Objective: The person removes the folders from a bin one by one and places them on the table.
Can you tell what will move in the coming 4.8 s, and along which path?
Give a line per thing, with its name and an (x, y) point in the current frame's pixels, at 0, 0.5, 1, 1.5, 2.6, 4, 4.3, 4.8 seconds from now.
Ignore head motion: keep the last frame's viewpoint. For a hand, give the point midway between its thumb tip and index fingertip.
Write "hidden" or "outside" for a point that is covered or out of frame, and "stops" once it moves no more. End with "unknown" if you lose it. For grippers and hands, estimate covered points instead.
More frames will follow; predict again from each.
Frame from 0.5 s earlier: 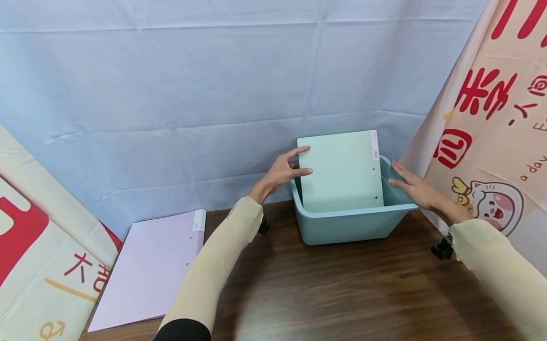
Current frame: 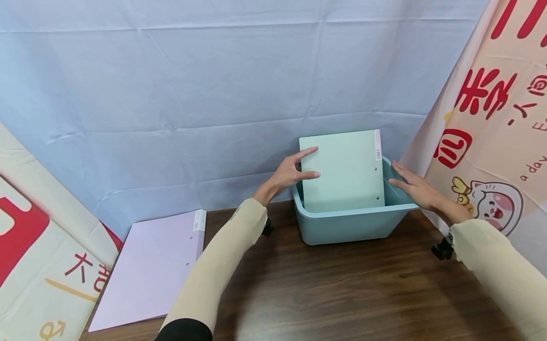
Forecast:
mint green folder: (343, 178) (345, 178) (347, 177) (347, 177) (338, 171) (336, 157) (333, 154) (331, 150)
left hand: (325, 160) (331, 162) (333, 164) (333, 164) (323, 160) (314, 145) (311, 144) (304, 141)

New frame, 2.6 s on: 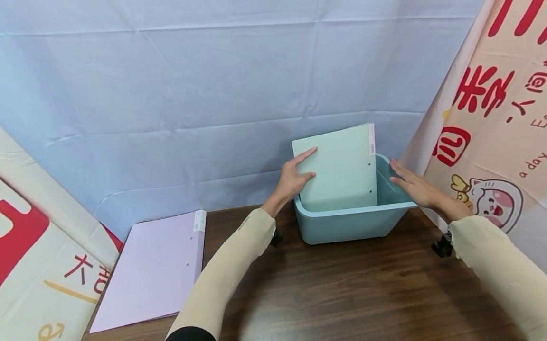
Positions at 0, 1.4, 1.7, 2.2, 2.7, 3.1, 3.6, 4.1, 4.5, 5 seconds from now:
mint green folder: (338, 171) (336, 158) (332, 155) (331, 150) (324, 145) (316, 139) (303, 131) (289, 125) (280, 124) (267, 127)
left hand: (323, 161) (314, 146) (310, 145) (303, 142) (295, 140) (285, 136) (270, 130) (253, 129) (241, 131) (228, 135)

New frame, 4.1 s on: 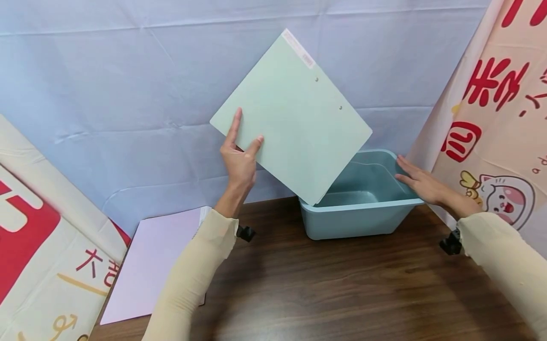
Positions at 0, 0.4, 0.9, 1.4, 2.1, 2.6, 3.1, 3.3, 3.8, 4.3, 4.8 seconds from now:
mint green folder: (294, 119) (284, 119) (272, 121) (257, 122) (234, 128) (223, 135) (209, 148) (206, 152) (209, 164) (218, 176) (228, 191)
left hand: (258, 123) (246, 126) (232, 129) (215, 129) (193, 133) (182, 137) (170, 146) (168, 149) (172, 155) (182, 162) (196, 170)

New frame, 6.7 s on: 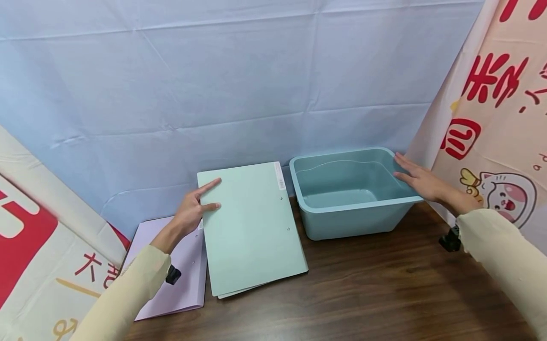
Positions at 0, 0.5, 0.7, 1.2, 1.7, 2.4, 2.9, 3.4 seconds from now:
mint green folder: (252, 228) (256, 231) (258, 233) (257, 242) (258, 245) (260, 248) stops
left hand: (227, 193) (234, 195) (235, 196) (237, 205) unknown

